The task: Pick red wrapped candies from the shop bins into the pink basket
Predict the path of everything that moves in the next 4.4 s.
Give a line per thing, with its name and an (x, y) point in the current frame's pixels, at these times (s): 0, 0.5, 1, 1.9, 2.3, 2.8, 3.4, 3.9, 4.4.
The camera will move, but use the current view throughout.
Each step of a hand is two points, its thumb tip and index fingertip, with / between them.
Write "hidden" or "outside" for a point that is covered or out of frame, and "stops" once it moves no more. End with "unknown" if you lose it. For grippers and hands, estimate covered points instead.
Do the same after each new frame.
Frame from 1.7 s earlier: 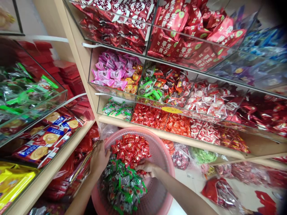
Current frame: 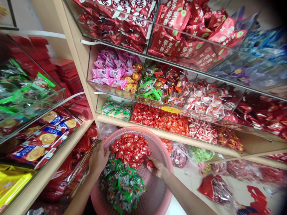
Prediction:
handful of red wrapped candies: (150, 164) (150, 161) (151, 160) (151, 158) (151, 156) (149, 154) (153, 119) (153, 118) hidden
right hand: (148, 156)/(149, 157) (148, 158)/(150, 155) (148, 158)/(150, 154) (149, 158)/(151, 157) (149, 157)/(152, 156) (147, 155)/(150, 153) (150, 121)/(151, 118) (142, 120)/(153, 119) (141, 122)/(152, 119)

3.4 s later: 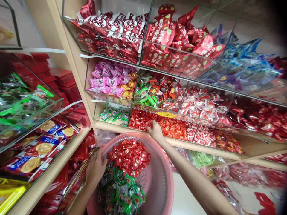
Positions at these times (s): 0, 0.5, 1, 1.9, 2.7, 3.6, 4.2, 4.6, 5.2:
right hand: (147, 127)/(149, 124) (140, 126)/(151, 124) (140, 128)/(150, 124) (140, 125)/(143, 123) (146, 139)/(145, 140) (151, 159)/(151, 156) (152, 157)/(151, 150) (151, 157)/(149, 151) (150, 157)/(148, 149)

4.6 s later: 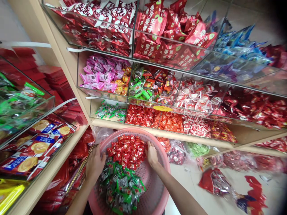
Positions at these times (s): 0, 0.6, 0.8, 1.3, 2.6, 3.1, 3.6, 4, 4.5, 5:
handful of red wrapped candies: (147, 148) (147, 148) (148, 148) (148, 160) hidden (148, 151) (149, 155) (147, 156) (148, 156) (149, 157)
right hand: (149, 150)/(147, 145) (148, 150)/(146, 144) (149, 149)/(148, 142) (146, 154)/(147, 153) unknown

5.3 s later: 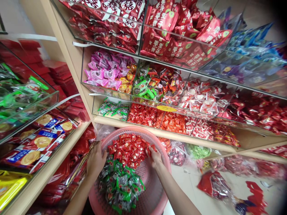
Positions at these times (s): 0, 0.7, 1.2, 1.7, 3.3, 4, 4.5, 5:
handful of red wrapped candies: (151, 150) (150, 147) (151, 148) (149, 156) (141, 169) (143, 165) (139, 159) (138, 158)
right hand: (148, 146)/(152, 146) (146, 144)/(150, 145) (147, 144)/(151, 144) (150, 149)/(149, 148) (133, 161)/(136, 163) (137, 160)/(139, 160) (134, 158)/(137, 156) (132, 156)/(138, 156)

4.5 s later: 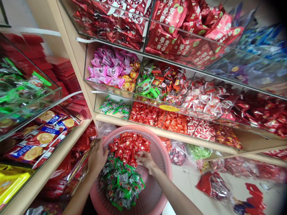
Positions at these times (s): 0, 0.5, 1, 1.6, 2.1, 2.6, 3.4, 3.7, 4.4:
handful of red wrapped candies: (140, 158) (139, 157) (144, 140) (146, 117) hidden hidden hidden hidden hidden
right hand: (135, 157)/(138, 154) (134, 154)/(139, 154) (140, 137)/(144, 142) (135, 122)/(143, 116) (137, 122)/(142, 118) (138, 122)/(141, 118) (140, 121)/(142, 120) (140, 120)/(141, 121) (138, 120)/(142, 120)

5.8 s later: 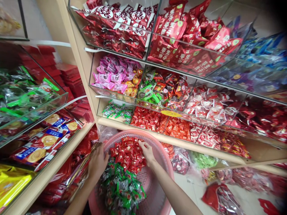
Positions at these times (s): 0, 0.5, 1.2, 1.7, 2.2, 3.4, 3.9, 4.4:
handful of red wrapped candies: hidden hidden (139, 149) (143, 150) (144, 153) (143, 151) (141, 160) (141, 141)
right hand: (140, 141)/(140, 147) (138, 150)/(138, 152) (136, 149)/(136, 148) (142, 147)/(141, 148) (141, 149)/(141, 149) (144, 146)/(143, 145) (141, 153)/(139, 152) (138, 138)/(137, 136)

